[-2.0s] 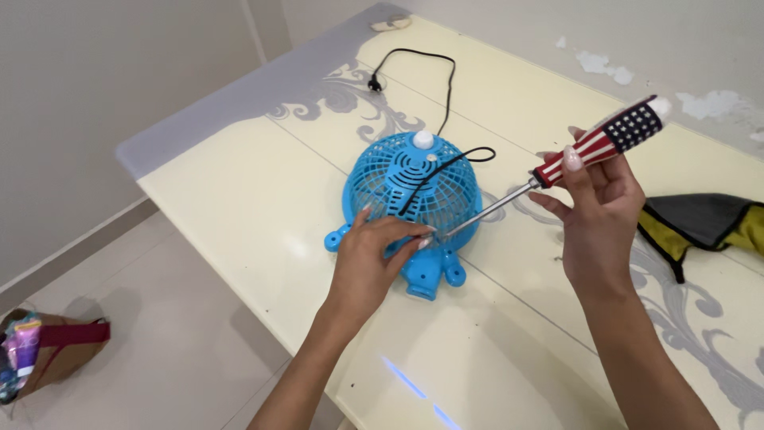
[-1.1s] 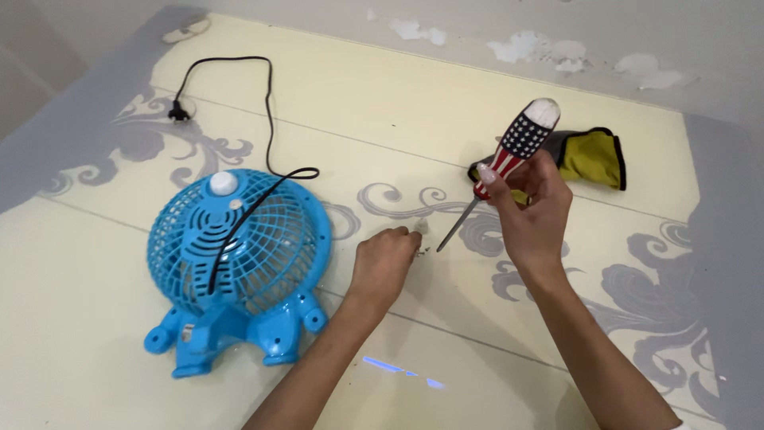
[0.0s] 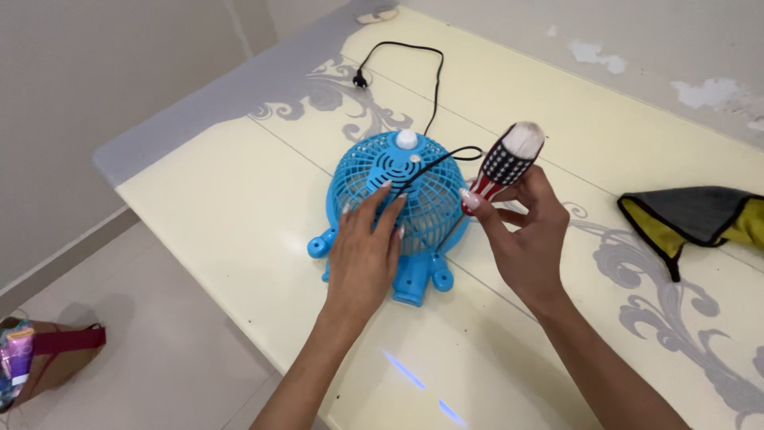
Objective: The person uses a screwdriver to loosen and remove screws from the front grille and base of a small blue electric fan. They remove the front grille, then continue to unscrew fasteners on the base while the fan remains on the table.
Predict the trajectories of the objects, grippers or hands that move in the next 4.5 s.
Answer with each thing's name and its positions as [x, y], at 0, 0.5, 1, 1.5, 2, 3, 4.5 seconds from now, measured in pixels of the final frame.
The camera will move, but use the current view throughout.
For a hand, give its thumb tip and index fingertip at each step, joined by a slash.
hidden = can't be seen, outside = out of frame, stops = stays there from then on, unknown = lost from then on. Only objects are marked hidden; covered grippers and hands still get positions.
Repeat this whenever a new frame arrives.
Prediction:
screwdriver with American flag handle: [489, 185] [461, 200] [458, 196] [469, 195] stops
left hand: [397, 230]/[401, 198] [389, 237]/[401, 194] [390, 232]/[400, 193] [386, 243]/[408, 195] [393, 237]/[405, 198] [457, 218]/[470, 171] [461, 224]/[458, 191]
right hand: [466, 193]/[488, 175] [443, 220]/[456, 197] [435, 211]/[457, 174] [429, 198]/[452, 206] [443, 227]/[426, 208] [471, 213]/[454, 165] [468, 207]/[467, 152]

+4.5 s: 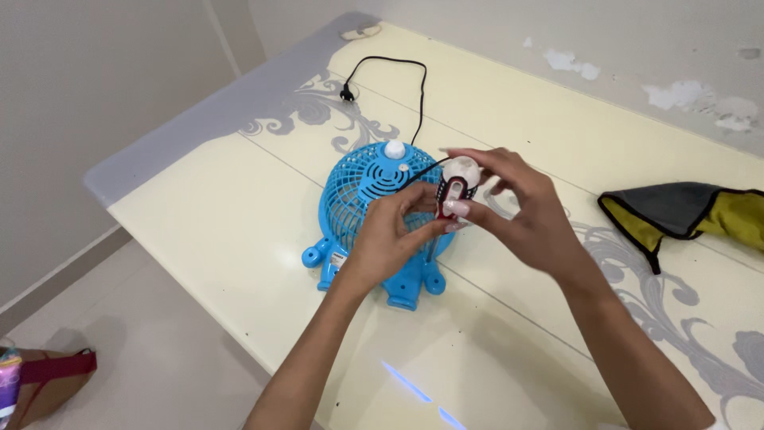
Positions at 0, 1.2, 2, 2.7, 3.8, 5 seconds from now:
left hand: [450, 227]/[446, 196] [455, 226]/[448, 197] [447, 232]/[454, 213] [451, 234]/[430, 205] [456, 233]/[434, 209] [460, 235]/[435, 212]
right hand: [456, 210]/[452, 158] [450, 214]/[463, 164] [461, 222]/[444, 172] [430, 204]/[458, 161] [432, 215]/[477, 171] [429, 221]/[481, 177]

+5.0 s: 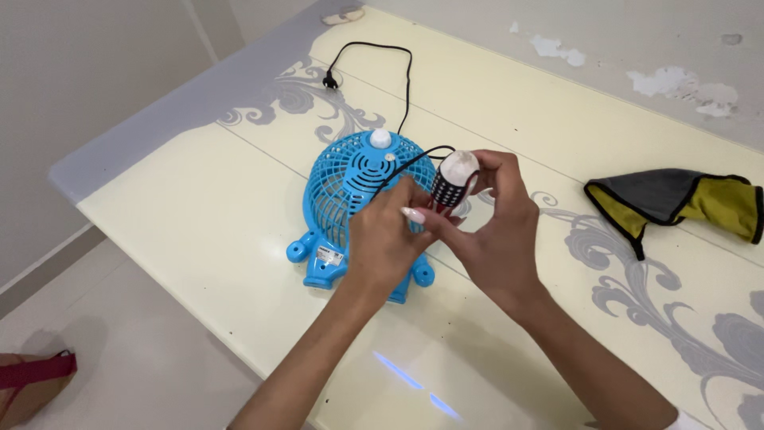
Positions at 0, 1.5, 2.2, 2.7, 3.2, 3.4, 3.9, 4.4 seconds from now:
left hand: [448, 226]/[422, 203] [437, 230]/[423, 192] [437, 227]/[430, 204] [445, 229]/[421, 190] [433, 226]/[447, 196] [436, 231]/[429, 204] [443, 232]/[419, 194] [434, 222]/[445, 199]
right hand: [416, 213]/[469, 166] [428, 213]/[453, 166] [439, 229]/[427, 174] [425, 203]/[461, 168] [451, 208]/[429, 169] [448, 211]/[443, 164] [423, 205]/[444, 163] [447, 205]/[424, 168]

